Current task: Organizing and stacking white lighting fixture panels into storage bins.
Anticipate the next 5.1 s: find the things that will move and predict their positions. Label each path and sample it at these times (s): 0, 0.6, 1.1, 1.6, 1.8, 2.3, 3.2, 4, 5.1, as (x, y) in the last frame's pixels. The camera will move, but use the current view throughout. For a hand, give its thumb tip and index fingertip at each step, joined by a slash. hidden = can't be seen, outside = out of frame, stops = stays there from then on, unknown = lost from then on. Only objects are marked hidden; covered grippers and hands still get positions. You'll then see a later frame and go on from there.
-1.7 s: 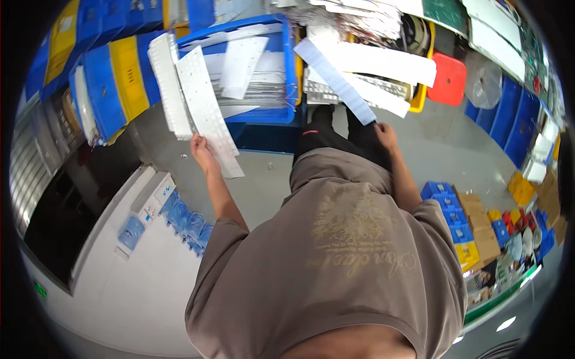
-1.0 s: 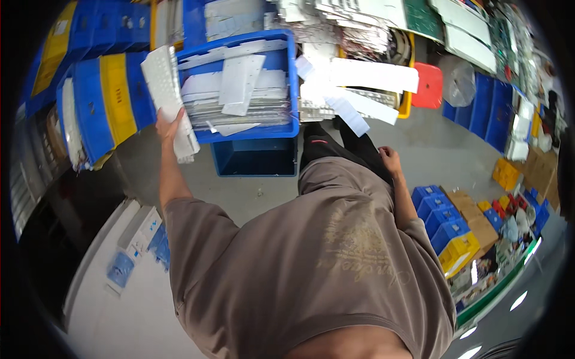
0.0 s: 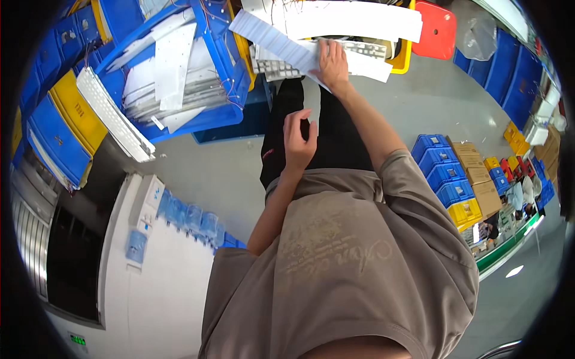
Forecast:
pale blue film strip: (280, 47) (295, 52) (272, 51) stops
wide white panel: (352, 21) (352, 21) (353, 18) (385, 40) (395, 75) (259, 101) (160, 75) (152, 55) (127, 57)
long white notched panel: hidden hidden hidden hidden hidden hidden (349, 61) (330, 64) (418, 85)
left hand: (307, 123)/(303, 111) (310, 110)/(308, 102) (320, 104)/(318, 97) (319, 107)/(315, 96) (328, 111)/(320, 91) (251, 146)/(242, 134) (201, 69)/(186, 61) (164, 61)/(160, 48) unknown
right hand: (312, 63)/(320, 42) (336, 59)/(331, 42) (370, 22)/(374, 18) (398, 50)/(396, 46) (414, 77)/(415, 67) (286, 150)/(280, 131) (340, 82)/(334, 81) (368, 36)/(360, 37) unknown

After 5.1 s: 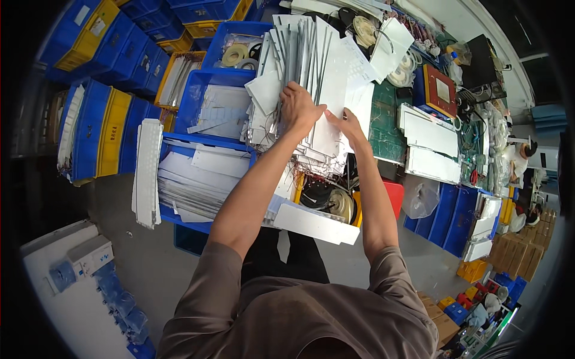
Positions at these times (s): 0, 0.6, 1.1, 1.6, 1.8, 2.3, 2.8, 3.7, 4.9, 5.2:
thick stack of white panels: (319, 90) (302, 102) (316, 117) (333, 223) (353, 206) (394, 198) (428, 187) (421, 166) stops
left hand: (322, 107)/(295, 94) (325, 103)/(300, 102) (333, 149)/(317, 132) (322, 260)/(325, 234) (340, 254)/(344, 225) (408, 245)/(416, 225) (443, 207)/(457, 196) (434, 168)/(443, 158) (436, 169)/(447, 155) (437, 170)/(449, 160)
right hand: (326, 113)/(339, 114) (336, 112)/(344, 115) (348, 145)/(360, 143) (363, 246)/(354, 232) (378, 239)/(372, 223) (412, 226)/(403, 210) (447, 223)/(445, 216) (457, 174)/(459, 168) (447, 170)/(449, 154) (452, 164)/(449, 153)

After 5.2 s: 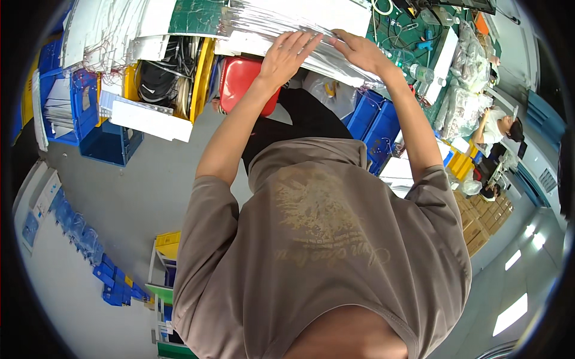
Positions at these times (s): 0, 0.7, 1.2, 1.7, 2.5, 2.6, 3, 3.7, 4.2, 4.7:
thick stack of white panels: (304, 43) (304, 49) (303, 45) (309, 46) (302, 40) (303, 40) (302, 43) (301, 60) (293, 96) (209, 86)
left hand: (301, 51)/(323, 36) (301, 49)/(331, 36) (302, 53)/(318, 44) (300, 55)/(313, 48) (311, 46)/(328, 18) (310, 50)/(326, 19) (294, 52)/(309, 28) (297, 64)/(295, 45) (298, 103)/(288, 82) (209, 110)/(186, 108)
right hand: (331, 45)/(337, 31) (338, 41)/(340, 27) (335, 56)/(338, 24) (340, 46)/(337, 23) (326, 69)/(335, 32) (322, 68)/(334, 31) (320, 66)/(331, 43) (326, 76)/(328, 54) (330, 97)/(322, 71) (269, 104)/(263, 84)

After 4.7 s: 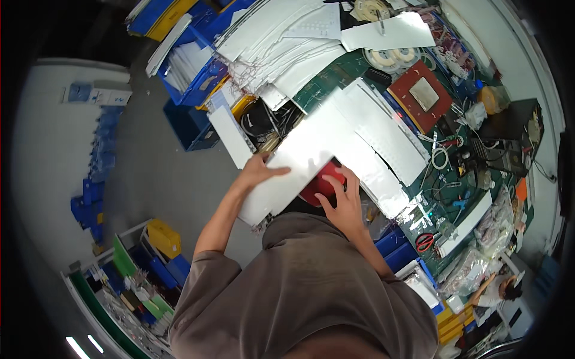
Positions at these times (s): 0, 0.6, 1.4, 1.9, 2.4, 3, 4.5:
thick stack of white panels: (298, 157) (318, 92) (316, 88) stops
clear keyboard-pattern sheet: hidden hidden (269, 25) (254, 25) (210, 52) (303, 225) (310, 84)
left hand: (288, 171)/(273, 158) (312, 92)/(303, 88) (254, 52)/(246, 29) (242, 48)/(223, 23) (176, 65)/(210, 44) (277, 208)/(281, 217) (276, 109)/(283, 100)
right hand: (326, 193)/(330, 179) (335, 245)/(339, 243) (312, 192)/(315, 189) (307, 190)/(310, 188) (302, 182)/(304, 179) (304, 230)/(307, 221) (309, 180)/(305, 178)

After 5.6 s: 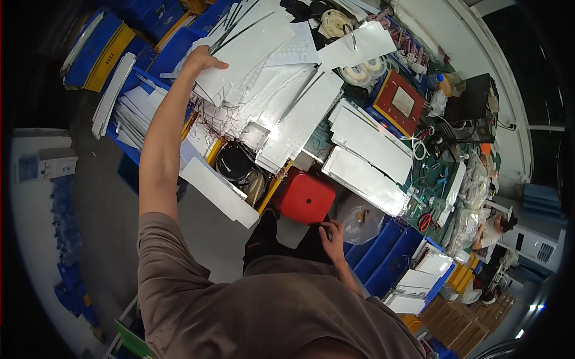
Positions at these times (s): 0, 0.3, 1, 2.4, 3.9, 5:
thin stack of white panels: (244, 49) (241, 48) (366, 189) (358, 179) (365, 182) (366, 181)
left hand: (226, 67)/(208, 56) (221, 57)/(205, 37) (337, 194)/(357, 185) (340, 154)/(329, 145) (352, 160)/(342, 148) (358, 175)/(358, 165)
right hand: (320, 229)/(323, 224) (319, 224)/(321, 219) (402, 211)/(424, 193) (386, 198)/(393, 191) (401, 196)/(400, 193) (400, 190)/(401, 187)

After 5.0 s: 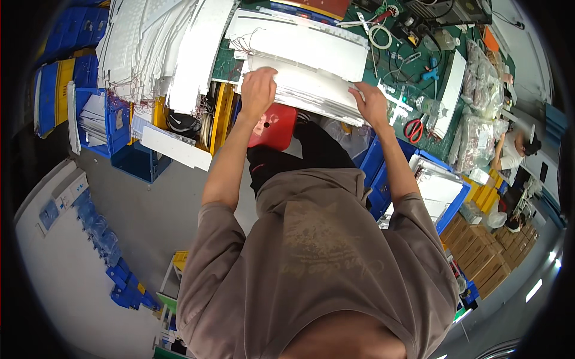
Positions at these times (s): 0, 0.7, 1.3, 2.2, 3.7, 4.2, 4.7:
thin stack of white panels: (307, 88) (303, 108) (231, 44) (217, 74) (209, 44) (210, 51) (210, 51)
bundle of wired white panels: (126, 40) (126, 40) (126, 40) (126, 40) (131, 30) (131, 30) (136, 29)
left hand: (282, 84)/(274, 72) (276, 102)/(276, 93) (210, 85)/(198, 94) (210, 106)/(219, 107) (123, 55)/(106, 51) (134, 59)/(118, 63) (128, 51)/(117, 58)
right hand: (351, 90)/(356, 86) (341, 40)/(342, 38) (391, 97)/(391, 94) (201, 66)/(225, 50) (188, 54)/(228, 38) (143, 47)/(162, 35) (152, 30)/(163, 32)

